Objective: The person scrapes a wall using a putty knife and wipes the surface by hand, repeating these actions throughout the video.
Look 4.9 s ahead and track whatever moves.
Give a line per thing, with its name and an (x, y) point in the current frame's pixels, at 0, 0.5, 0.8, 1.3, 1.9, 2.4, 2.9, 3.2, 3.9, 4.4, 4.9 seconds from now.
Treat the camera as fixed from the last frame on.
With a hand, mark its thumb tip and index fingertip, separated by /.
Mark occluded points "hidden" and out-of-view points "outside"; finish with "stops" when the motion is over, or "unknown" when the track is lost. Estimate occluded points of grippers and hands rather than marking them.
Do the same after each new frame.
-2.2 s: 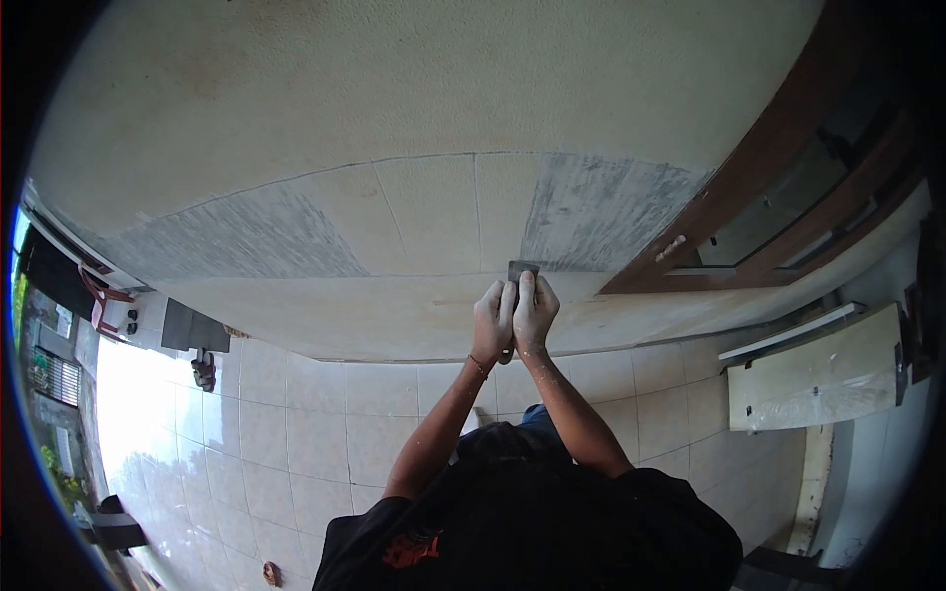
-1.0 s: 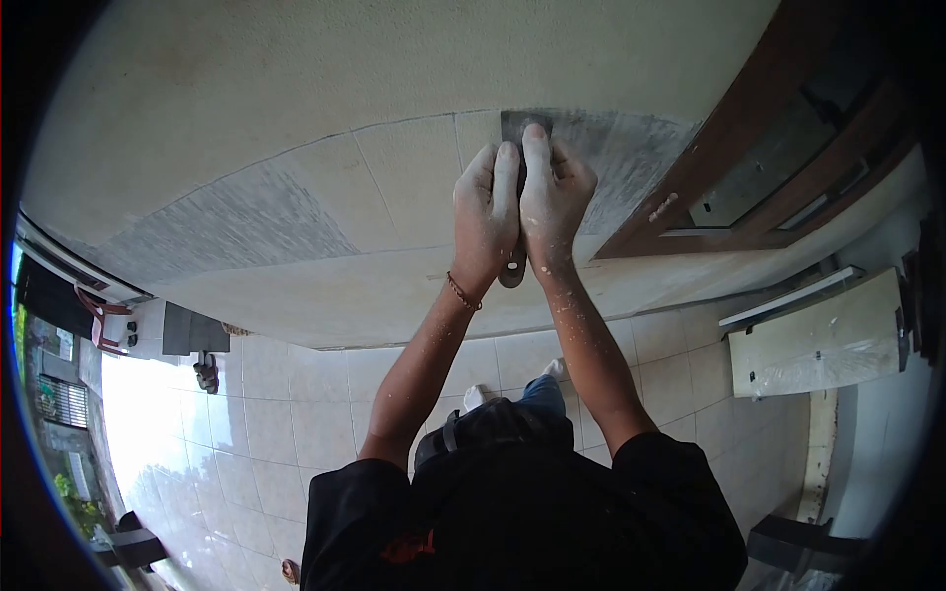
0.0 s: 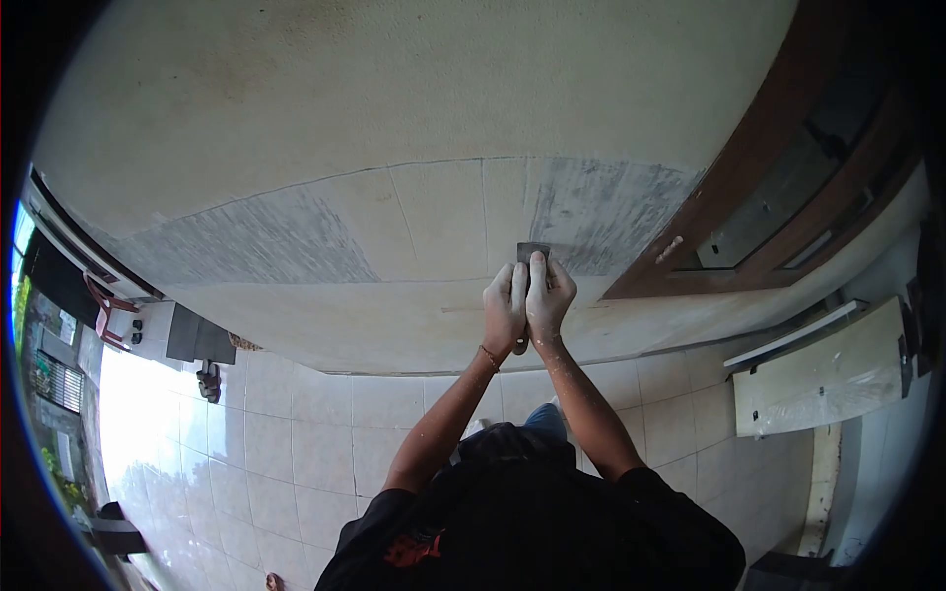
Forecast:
metal putty knife: (528, 281) (529, 276) (528, 276) (524, 288) (530, 252) (527, 281) (526, 303) (527, 288) (538, 207) (621, 480) (622, 524)
left hand: (522, 262)/(521, 276) (525, 259)/(524, 272) (522, 256)/(521, 274) (519, 271)/(519, 287) (524, 252)/(524, 270) (520, 272)/(520, 290) (520, 287)/(522, 299) (520, 273)/(520, 288) (529, 198)/(527, 217) (397, 292)/(365, 288) (585, 384)/(572, 369)
right hand: (540, 247)/(536, 275) (541, 240)/(539, 270) (539, 243)/(536, 271) (536, 258)/(532, 282) (542, 233)/(541, 262) (537, 258)/(535, 283) (534, 274)/(535, 298) (536, 260)/(533, 286) (548, 178)/(539, 212) (620, 466)/(619, 470) (629, 515)/(626, 517)

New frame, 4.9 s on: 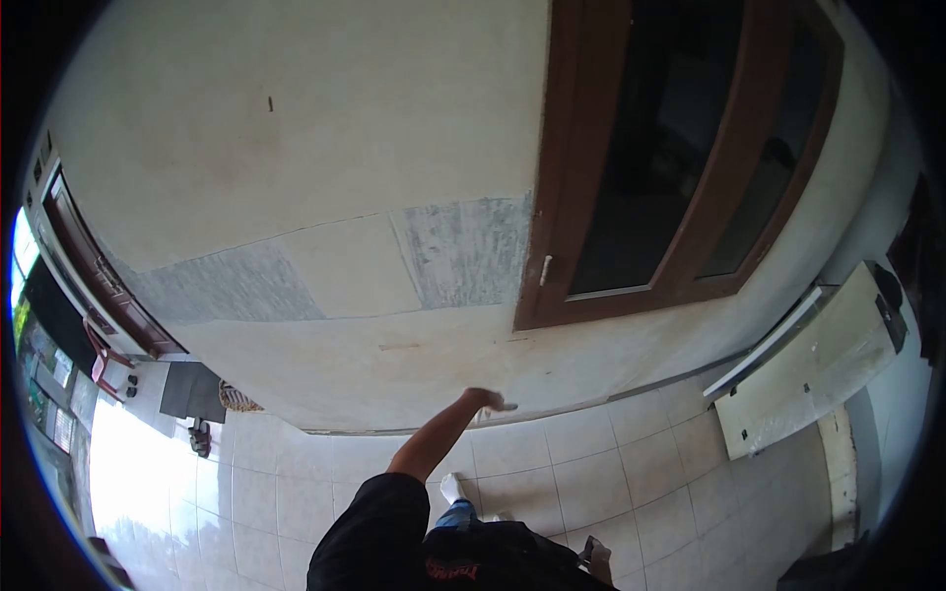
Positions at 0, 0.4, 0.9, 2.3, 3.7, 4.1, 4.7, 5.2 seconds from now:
metal putty knife: (588, 551) (591, 504) (465, 393) (436, 338) (430, 328) (427, 309) (427, 320) (422, 291)
left hand: (512, 407)/(503, 398) (476, 393)/(477, 390) (422, 410)/(426, 414) (431, 340)/(440, 357) (427, 331)/(435, 346) (423, 314)/(435, 330) (423, 316)/(434, 331) (420, 301)/(430, 321)
right hand: (594, 541)/(592, 544) (597, 495)/(591, 498) (465, 389)/(468, 386) (438, 324)/(442, 339) (434, 305)/(431, 321) (432, 287)/(429, 306) (432, 292)/(431, 310) (426, 271)/(424, 290)

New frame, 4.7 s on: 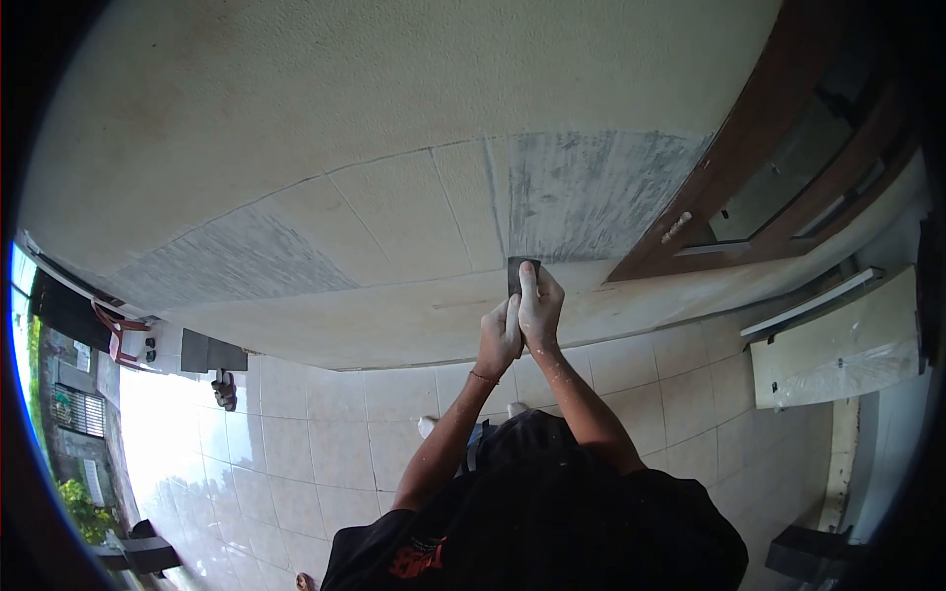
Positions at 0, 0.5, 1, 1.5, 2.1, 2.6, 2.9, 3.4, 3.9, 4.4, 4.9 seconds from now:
metal putty knife: (519, 293) (520, 257) (518, 288) (517, 265) (510, 282) (518, 296) (514, 261) (516, 270) (515, 293) (518, 254) (520, 197)
left hand: (514, 288)/(525, 303) (515, 272)/(527, 297) (513, 290)/(522, 304) (512, 277)/(524, 294) (509, 285)/(521, 301) (515, 300)/(522, 323) (513, 274)/(521, 295) (513, 277)/(522, 297) (515, 294)/(523, 319) (515, 256)/(523, 284) (517, 216)/(529, 258)
right hand: (529, 254)/(524, 279) (530, 230)/(523, 256) (529, 254)/(522, 279) (527, 232)/(522, 257) (519, 247)/(515, 273) (526, 268)/(520, 291) (525, 238)/(518, 264) (526, 245)/(522, 271) (525, 262)/(518, 287) (533, 215)/(521, 245) (535, 179)/(527, 219)

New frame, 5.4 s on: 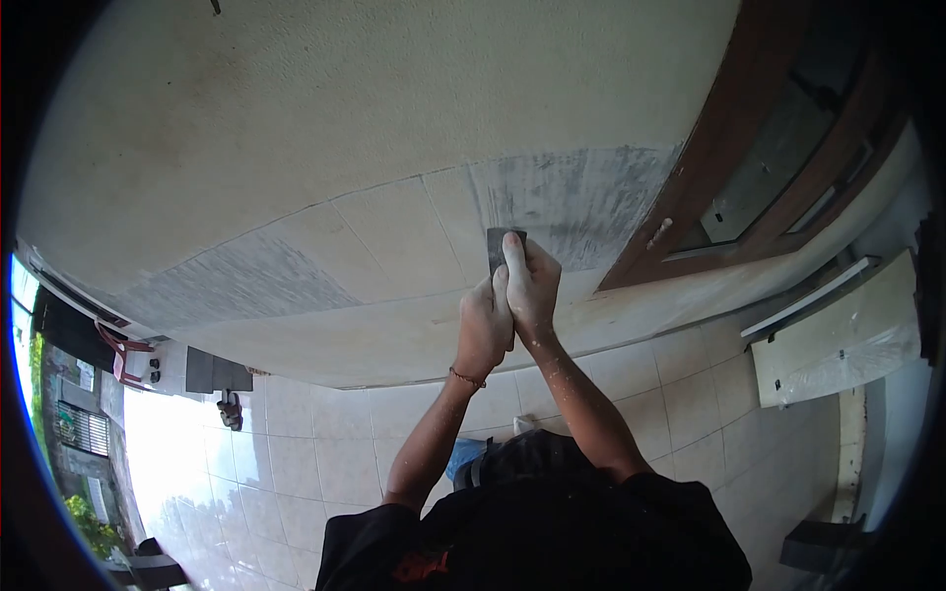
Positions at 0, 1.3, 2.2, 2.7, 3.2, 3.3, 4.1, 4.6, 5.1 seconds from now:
metal putty knife: (503, 264) (495, 222) (507, 263) (500, 240) (499, 276) (491, 235) (500, 224) (495, 216) (418, 425)
left hand: (501, 259)/(516, 289) (498, 240)/(515, 280) (507, 258)/(520, 285) (502, 249)/(516, 287) (497, 267)/(510, 297) (496, 246)/(509, 283) (498, 225)/(520, 259) (494, 219)/(519, 253) (413, 409)/(427, 426)
right hand: (511, 225)/(510, 258) (509, 199)/(510, 238) (515, 225)/(519, 261) (509, 214)/(516, 257) (504, 239)/(508, 274) (504, 212)/(509, 253) (504, 184)/(514, 230) (499, 179)/(504, 219) (680, 179)/(725, 144)

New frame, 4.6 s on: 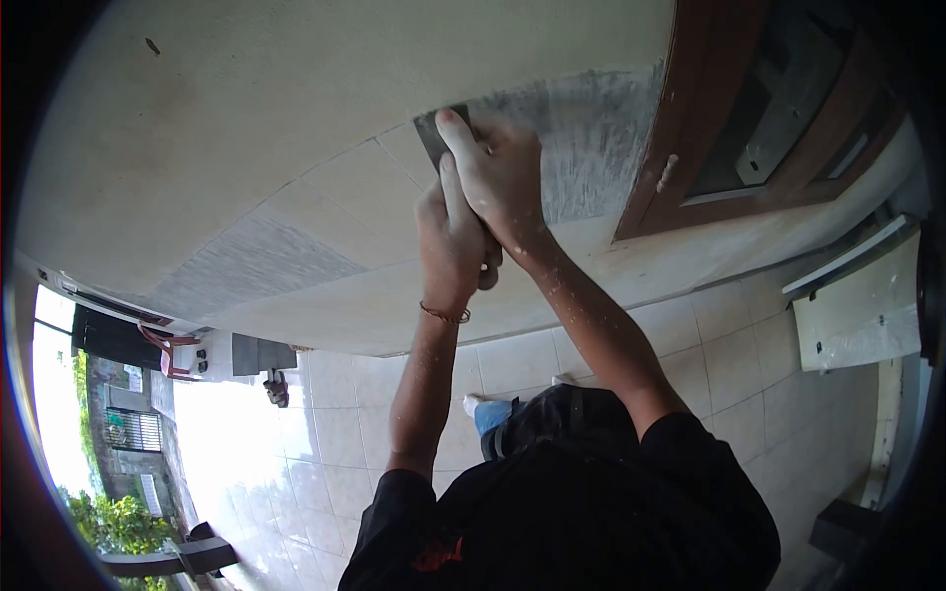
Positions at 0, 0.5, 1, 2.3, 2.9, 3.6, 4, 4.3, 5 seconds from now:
metal putty knife: (455, 165) (441, 387) (432, 427) (435, 405) (434, 385) (504, 276) (512, 284) (511, 270) (505, 265)
left hand: (452, 168)/(490, 201) (435, 371)/(449, 388) (428, 415)/(440, 427) (436, 402)/(445, 405) (432, 387)/(446, 391) (497, 277)/(517, 297) (497, 290)/(525, 297) (510, 278)/(530, 291) (506, 274)/(520, 289)
right hand: (452, 127)/(467, 167) (642, 92)/(695, 46) (463, 321)/(421, 298) (346, 301)/(290, 302) (483, 384)/(478, 369) (515, 259)/(488, 259) (500, 269)/(508, 273) (501, 250)/(506, 260) (496, 241)/(499, 255)

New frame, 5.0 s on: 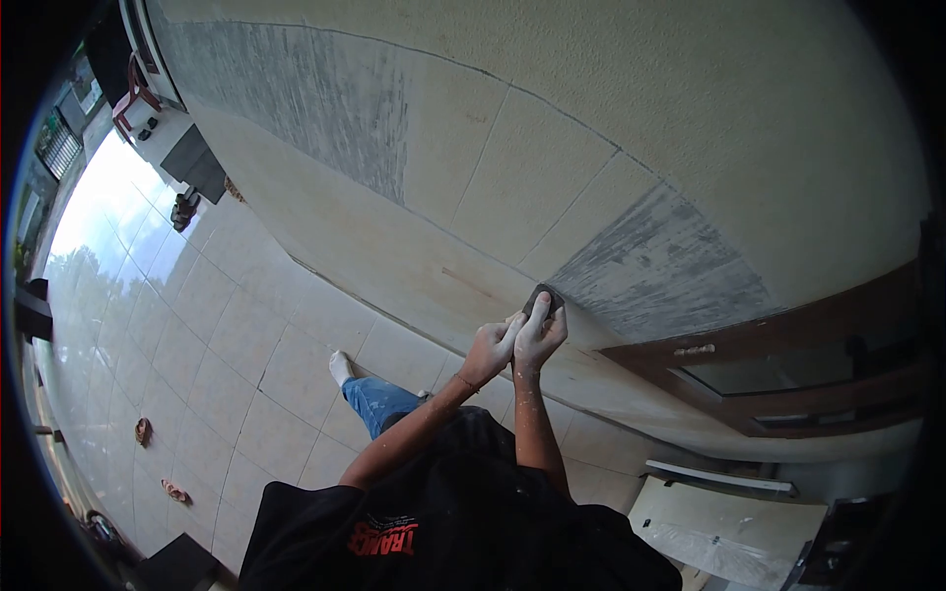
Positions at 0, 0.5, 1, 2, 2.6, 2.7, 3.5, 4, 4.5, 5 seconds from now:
metal putty knife: (529, 313) (533, 311) (529, 313) (529, 311) (511, 502) (491, 517) (430, 505) (384, 330) (375, 244) (392, 236)
left hand: (521, 319)/(515, 336) (525, 314)/(518, 333) (524, 316)/(517, 332) (522, 318)/(514, 335) (413, 112)/(366, 51) (520, 145)/(486, 65) (382, 185)/(387, 171) (329, 182)/(346, 143) (330, 187)/(349, 135) (329, 190)/(351, 132)
right hand: (548, 293)/(536, 303) (555, 289)/(538, 302) (553, 289)/(537, 302) (547, 292)/(534, 302) (521, 488)/(514, 490) (506, 504)/(499, 504) (440, 499)/(435, 499) (387, 316)/(403, 319) (372, 237)/(405, 236) (388, 223)/(422, 229)

